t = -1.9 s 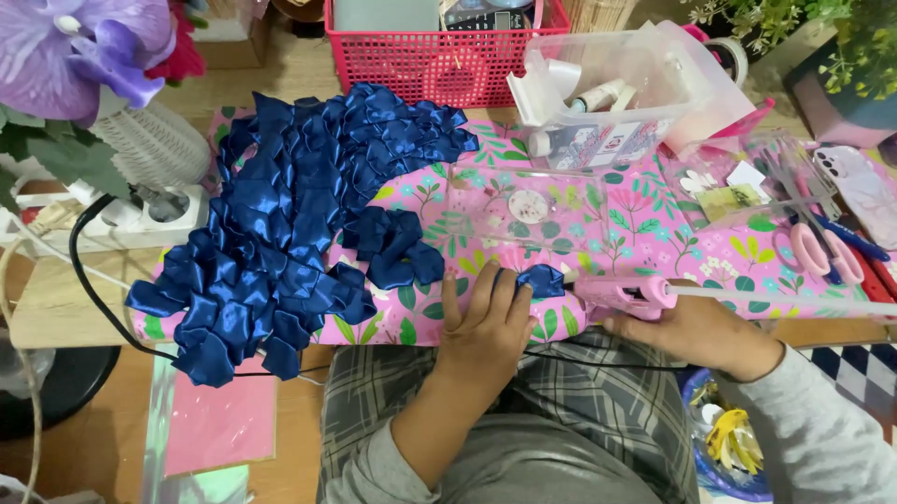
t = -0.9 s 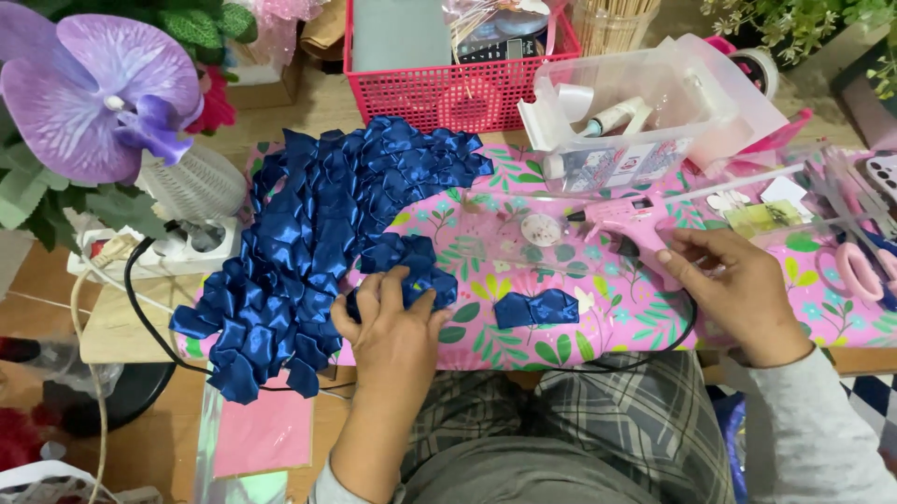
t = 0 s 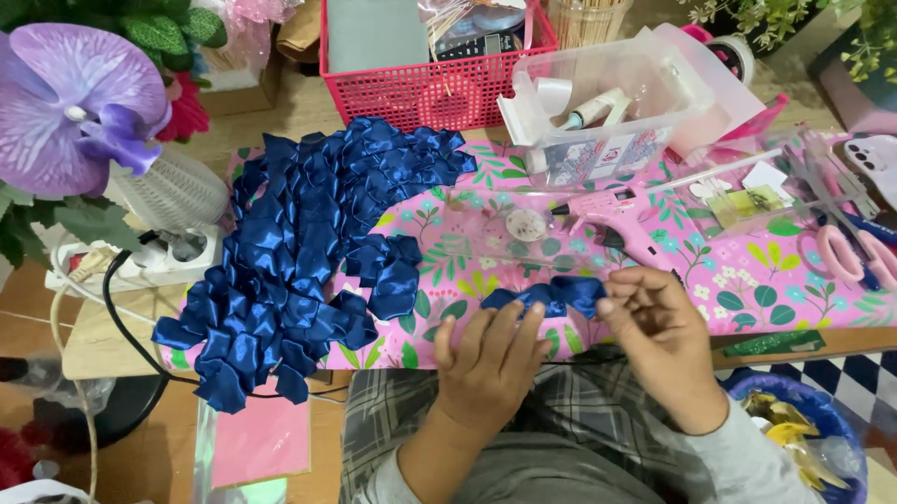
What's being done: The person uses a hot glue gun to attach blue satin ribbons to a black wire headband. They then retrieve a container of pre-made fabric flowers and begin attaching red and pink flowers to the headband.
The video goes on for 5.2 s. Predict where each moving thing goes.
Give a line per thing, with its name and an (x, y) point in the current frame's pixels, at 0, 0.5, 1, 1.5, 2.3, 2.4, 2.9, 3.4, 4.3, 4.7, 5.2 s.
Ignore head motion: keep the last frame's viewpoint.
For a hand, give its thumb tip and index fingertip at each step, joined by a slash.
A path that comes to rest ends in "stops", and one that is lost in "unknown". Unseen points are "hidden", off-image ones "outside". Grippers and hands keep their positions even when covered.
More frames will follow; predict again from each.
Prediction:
pink hot glue gun: (614, 214) (614, 214) (614, 214) (615, 211) (672, 320) (663, 322) (658, 319) (702, 249) (622, 203) stops
blue satin petal: (392, 297) (392, 297) (392, 297) (392, 297) (392, 297) (392, 297) (392, 297) (392, 297) (437, 272) (462, 258) (619, 325)
left hand: (551, 340)/(539, 309) (560, 347)/(548, 304) (572, 346)/(557, 311) (571, 336)/(557, 306) (569, 335)/(558, 300) (568, 336)/(558, 299) (568, 336)/(558, 301) (578, 356)/(559, 298) (407, 276)/(401, 294) (456, 280)/(456, 289) (596, 355)/(584, 320)
right hand: (605, 308)/(615, 279) (600, 302)/(590, 288) (593, 302)/(583, 286) (617, 243)/(646, 216) (650, 348)/(633, 316) (643, 352)/(637, 331) (633, 345)/(618, 322) (682, 283)/(722, 318) (665, 245)/(672, 220) (675, 275)/(691, 254) (636, 342)/(640, 329)

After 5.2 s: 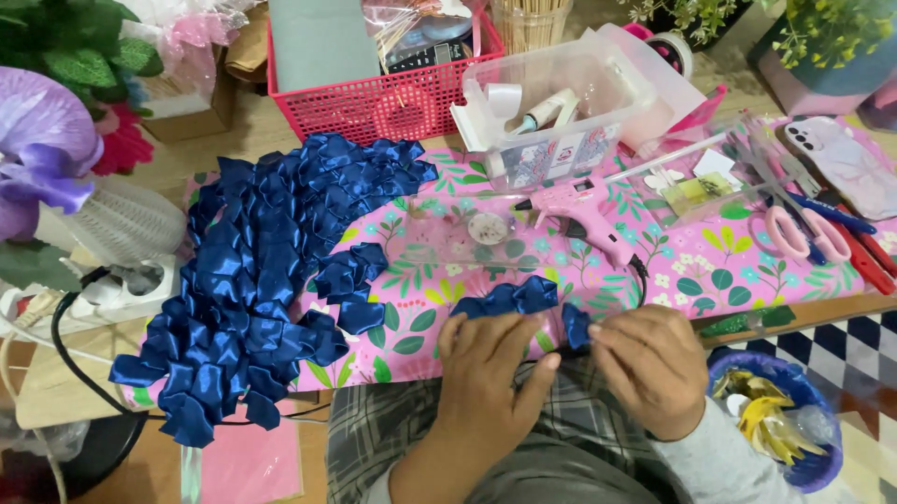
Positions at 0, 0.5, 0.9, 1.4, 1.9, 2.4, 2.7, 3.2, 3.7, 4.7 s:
pink hot glue gun: (579, 206) (579, 206) (579, 206) (579, 206) (579, 206) (579, 206) (577, 202) (667, 255) (625, 315) (626, 307)
blue satin petal: (576, 326) (560, 293) (557, 290) (545, 298) (540, 300) (553, 301) hidden hidden hidden hidden
left hand: (554, 358)/(542, 324) (546, 351)/(526, 303) (541, 356)/(520, 307) (530, 356)/(509, 315) (526, 358)/(507, 319) (552, 354)/(528, 313) (552, 345)/(525, 315) (546, 348)/(525, 314) (552, 340)/(527, 309) (544, 349)/(527, 310)
right hand: (594, 341)/(596, 328) (570, 308)/(563, 290) (567, 302)/(552, 285) (548, 317)/(539, 303) (541, 319)/(533, 306) (608, 271)/(603, 242) (580, 238)/(599, 215) (645, 301)/(632, 287) (598, 359)/(594, 298) (610, 343)/(599, 309)

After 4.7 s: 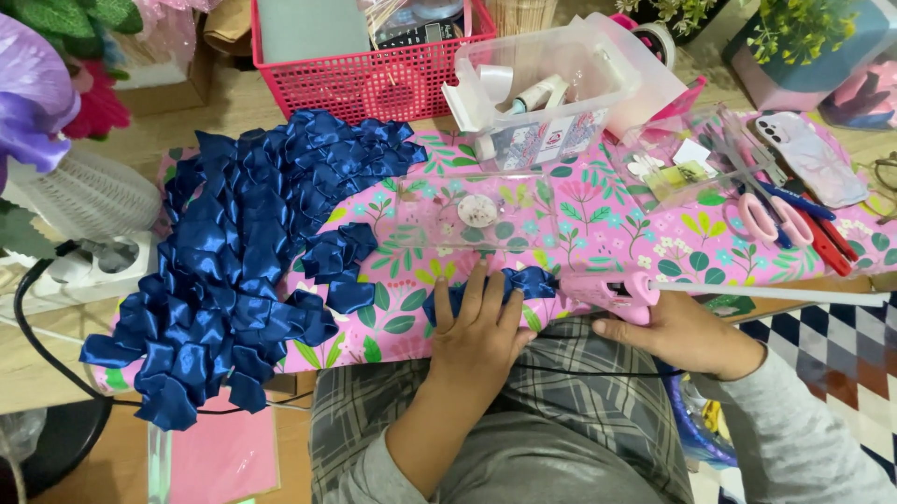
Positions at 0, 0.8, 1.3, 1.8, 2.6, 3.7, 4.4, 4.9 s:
pink hot glue gun: (611, 291) (649, 209) (569, 199) stops
strip of joined blue satin petals: (491, 287) (491, 287) (491, 287) (491, 287) (482, 289) (464, 296) stops
blue satin petal: (350, 294) (350, 294) (352, 293) (432, 288) (549, 280) (525, 289) stops
left hand: (532, 333)/(516, 294) (533, 340)/(513, 281) (370, 303)/(357, 310) (486, 308)/(491, 321) (456, 322)/(476, 300) (493, 327)/(505, 302) (517, 314)/(517, 293) (526, 336)/(508, 286)
right hand: (597, 326)/(584, 295) (623, 241)/(655, 285) (572, 203)/(598, 220) (544, 338)/(545, 284) (568, 290)/(563, 273) (536, 302)/(533, 282) (533, 314)/(545, 279) (571, 299)/(584, 258)

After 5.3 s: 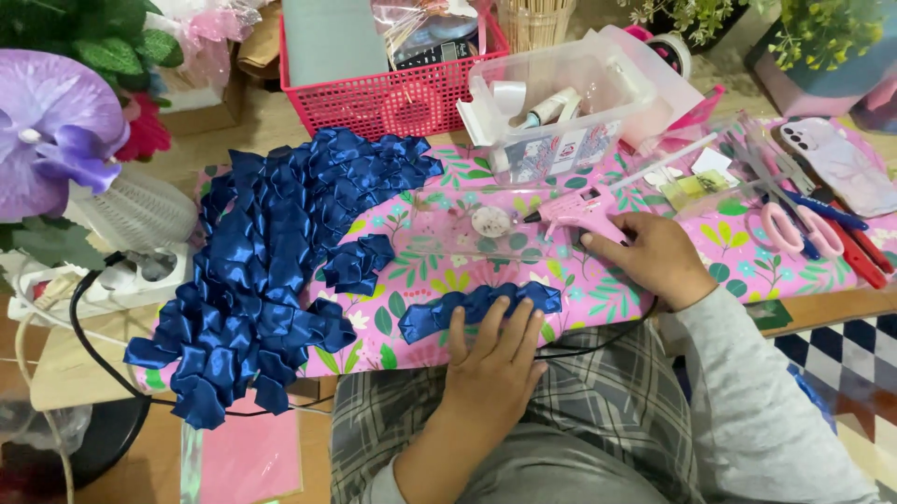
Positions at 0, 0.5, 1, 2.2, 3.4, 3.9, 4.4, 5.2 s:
pink hot glue gun: (583, 211) (642, 301) (613, 314) (581, 201) stops
blue satin petal: hidden hidden hidden hidden (546, 300) (573, 288) stops
left hand: (543, 364)/(538, 314) (540, 352)/(537, 310) (537, 351)/(538, 312) (376, 273)/(357, 253) (560, 328)/(558, 308) (527, 324)/(532, 299) (555, 319)/(557, 303) (561, 332)/(553, 299)
right hand: (586, 239)/(608, 225) (626, 333)/(614, 313) (594, 343)/(577, 302) (598, 231)/(606, 206) (556, 319)/(546, 277) (588, 294)/(588, 279) (578, 297)/(581, 291) (592, 284)/(606, 262)

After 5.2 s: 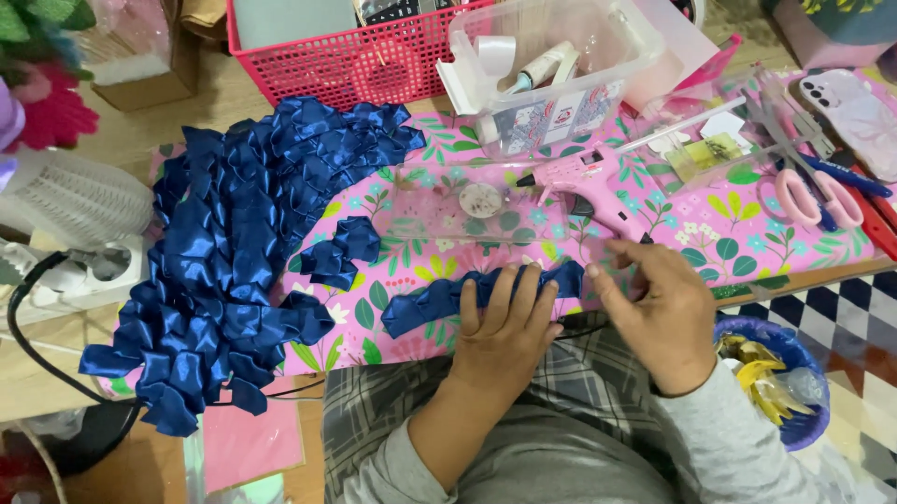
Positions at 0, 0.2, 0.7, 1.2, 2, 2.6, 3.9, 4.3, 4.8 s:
pink hot glue gun: (582, 178) (582, 178) (653, 174) (663, 292) (673, 286) (675, 188) (576, 184) stops
blue satin petal: hidden hidden hidden hidden hidden hidden (526, 286) (607, 278) (599, 276)
left hand: (561, 320)/(552, 286) (563, 320)/(551, 286) (562, 318)/(552, 284) (561, 321)/(555, 285) (558, 322)/(555, 286) (559, 328)/(542, 273) (546, 330)/(539, 325) (565, 318)/(560, 295) (595, 335)/(586, 282)
right hand: (594, 269)/(610, 245) (623, 213)/(648, 189) (639, 220)/(659, 211) (656, 328)/(660, 328) (661, 324)/(655, 307) (638, 237)/(651, 248) (543, 319)/(541, 285) (619, 272)/(608, 245) (604, 270)/(604, 238)

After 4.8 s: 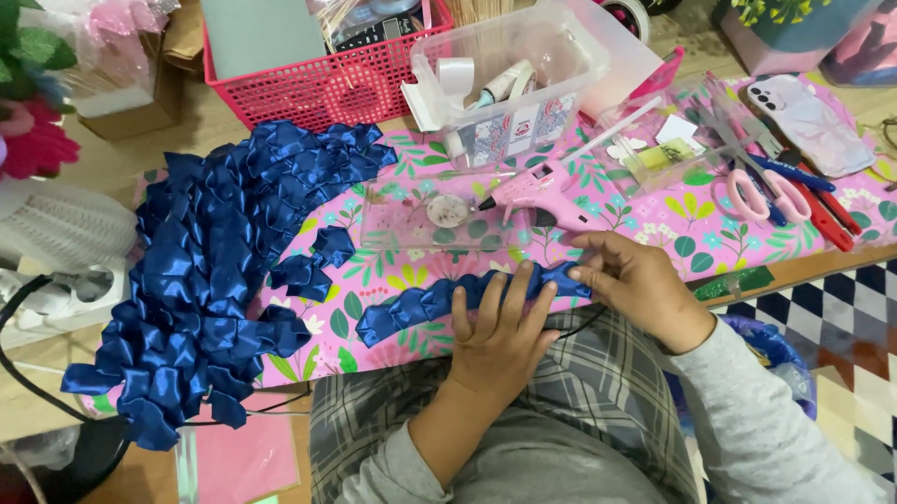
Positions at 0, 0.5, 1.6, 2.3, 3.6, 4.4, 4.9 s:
pink hot glue gun: (540, 190) (540, 190) (625, 204) (647, 319) (649, 218) (544, 184) (547, 184)
left hand: (562, 335)/(552, 285) (564, 322)/(550, 284) (564, 332)/(554, 290) (569, 330)/(556, 285) (568, 336)/(560, 283) (336, 264)/(318, 246) (331, 255)/(326, 258)
right hand: (574, 273)/(573, 243) (571, 273)/(578, 251) (616, 247)/(624, 220) (615, 338)/(633, 327) (641, 259)/(657, 230) (570, 203)/(581, 177) (627, 223)/(627, 216)

